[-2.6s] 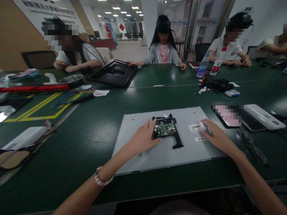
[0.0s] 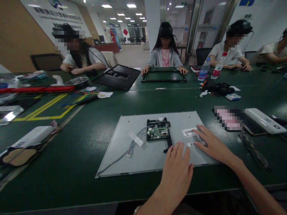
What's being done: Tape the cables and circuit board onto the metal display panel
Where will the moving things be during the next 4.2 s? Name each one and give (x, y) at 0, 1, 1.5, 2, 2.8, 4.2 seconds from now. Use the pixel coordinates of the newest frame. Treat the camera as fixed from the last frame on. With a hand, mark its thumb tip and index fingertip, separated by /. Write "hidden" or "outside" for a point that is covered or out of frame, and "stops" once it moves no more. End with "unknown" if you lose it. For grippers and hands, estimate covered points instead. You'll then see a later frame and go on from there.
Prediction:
silver metal display panel: (158, 142) (129, 143) (117, 142) (107, 141) (101, 140) (101, 137)
green circuit board in black bracket with cables: (158, 131) (158, 131) (158, 131) (158, 131) (158, 131) (92, 123)
left hand: (190, 163)/(191, 149) (161, 160)/(162, 149) (143, 162)/(146, 149) (130, 161)/(134, 147) (115, 151)/(116, 139) (79, 133)/(77, 129)
right hand: (196, 144)/(193, 130) (171, 157)/(166, 138) (152, 158)/(152, 138) (140, 156)/(141, 137) (131, 152)/(134, 135) (132, 150)/(134, 136)

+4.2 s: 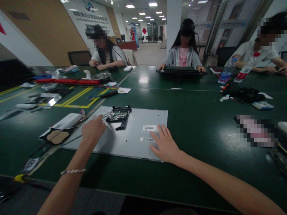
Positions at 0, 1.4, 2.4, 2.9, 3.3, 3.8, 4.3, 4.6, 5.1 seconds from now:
silver metal display panel: (124, 131) (124, 131) (124, 131) (124, 131) (126, 130) (136, 130) (145, 130) (148, 130) (149, 130)
green circuit board in black bracket with cables: (118, 115) hidden (120, 110) stops
right hand: (150, 146)/(152, 132) (150, 144)/(151, 131) (150, 145)/(151, 131) (159, 143)/(159, 128) (176, 125)/(177, 117) (189, 122)/(188, 116) (207, 119)/(200, 115) (207, 120)/(203, 115) (210, 120)/(204, 115)

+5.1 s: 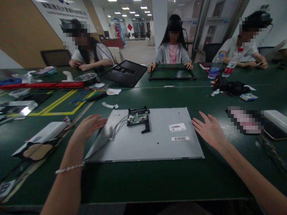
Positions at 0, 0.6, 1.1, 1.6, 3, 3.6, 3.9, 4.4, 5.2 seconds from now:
silver metal display panel: (148, 133) (164, 132) (177, 134) (177, 135) (178, 135) (182, 135) (184, 139) (185, 141) (186, 139)
green circuit board in black bracket with cables: (138, 118) (138, 118) (138, 118) (165, 120) (189, 134) stops
left hand: (103, 117)/(103, 116) (116, 118)/(118, 115) (130, 119)/(131, 116) (133, 122)/(133, 117) (136, 121)/(138, 116) (141, 124)/(141, 118) (142, 128)/(142, 121) (150, 136)/(145, 124) (178, 130)/(174, 117)
right hand: (208, 115)/(200, 111) (223, 115)/(213, 110) (219, 117)/(219, 110) (170, 127)/(166, 115) (221, 119)/(216, 114) (227, 124)/(223, 118) (229, 128)/(226, 120) (229, 134)/(229, 123) (199, 121)/(193, 110)

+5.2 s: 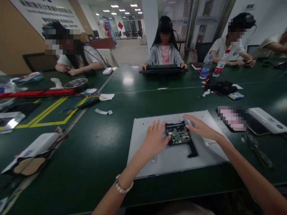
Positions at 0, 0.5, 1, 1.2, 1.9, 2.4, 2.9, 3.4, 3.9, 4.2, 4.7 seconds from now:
long strip of silver tape: (104, 112) (104, 112) (104, 112) (104, 112) (104, 112) (104, 112) (100, 113) (116, 116) (136, 121) (141, 124) (146, 127)
left hand: (169, 137)/(165, 124) (172, 146)/(170, 120) (171, 146)/(169, 121) (170, 147)/(169, 122) (138, 129)/(145, 123) (114, 115)/(109, 108) (110, 114)/(110, 116) (115, 115)/(116, 114) (141, 125)/(144, 124) (151, 130)/(153, 129) (158, 132)/(155, 133)
right hand: (188, 127)/(183, 117) (186, 142)/(178, 121) (186, 141)/(180, 122) (185, 142)/(180, 122) (193, 126)/(189, 119) (191, 126)/(187, 120) (190, 127)/(185, 119) (190, 127)/(185, 119) (189, 136)/(184, 122) (188, 139)/(184, 124) (194, 134)/(190, 121)

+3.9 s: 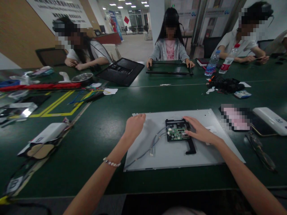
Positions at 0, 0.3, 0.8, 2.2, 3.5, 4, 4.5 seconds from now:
long strip of silver tape: (136, 115) (141, 118) (145, 122) (146, 128) (145, 126) (146, 126) (179, 120)
left hand: (140, 119)/(143, 119) (149, 124)/(151, 124) (156, 127)/(153, 127) (149, 141)/(145, 124) (143, 131)/(142, 120) (143, 121)/(146, 121) (176, 112)/(179, 113)
right hand: (186, 132)/(183, 118) (186, 135)/(182, 120) (192, 130)/(189, 117) (170, 130)/(165, 125) (209, 131)/(201, 127) (205, 124)/(198, 122) (206, 125)/(199, 122)

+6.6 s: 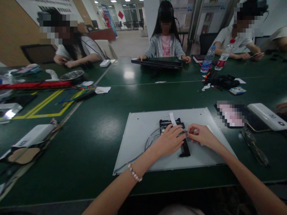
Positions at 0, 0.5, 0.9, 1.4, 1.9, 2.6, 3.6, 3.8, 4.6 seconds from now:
silver metal display panel: (173, 139) (173, 139) (173, 139) (173, 139) (173, 139) (170, 140) (151, 138) (150, 138) (145, 138)
left hand: (183, 142)/(186, 137) (182, 142)/(186, 137) (182, 142)/(185, 137) (182, 142)/(186, 137) (184, 145)/(187, 137) (225, 174)/(220, 155) (204, 163)/(198, 147) (203, 163)/(197, 147) (198, 162)/(190, 147)
right hand: (188, 135)/(189, 134) (188, 136)/(185, 133) (187, 136)/(183, 133) (215, 130)/(214, 123) (223, 144)/(222, 134) (221, 147)/(219, 136) (199, 148)/(196, 135) (198, 148)/(196, 135) (191, 150)/(187, 137)

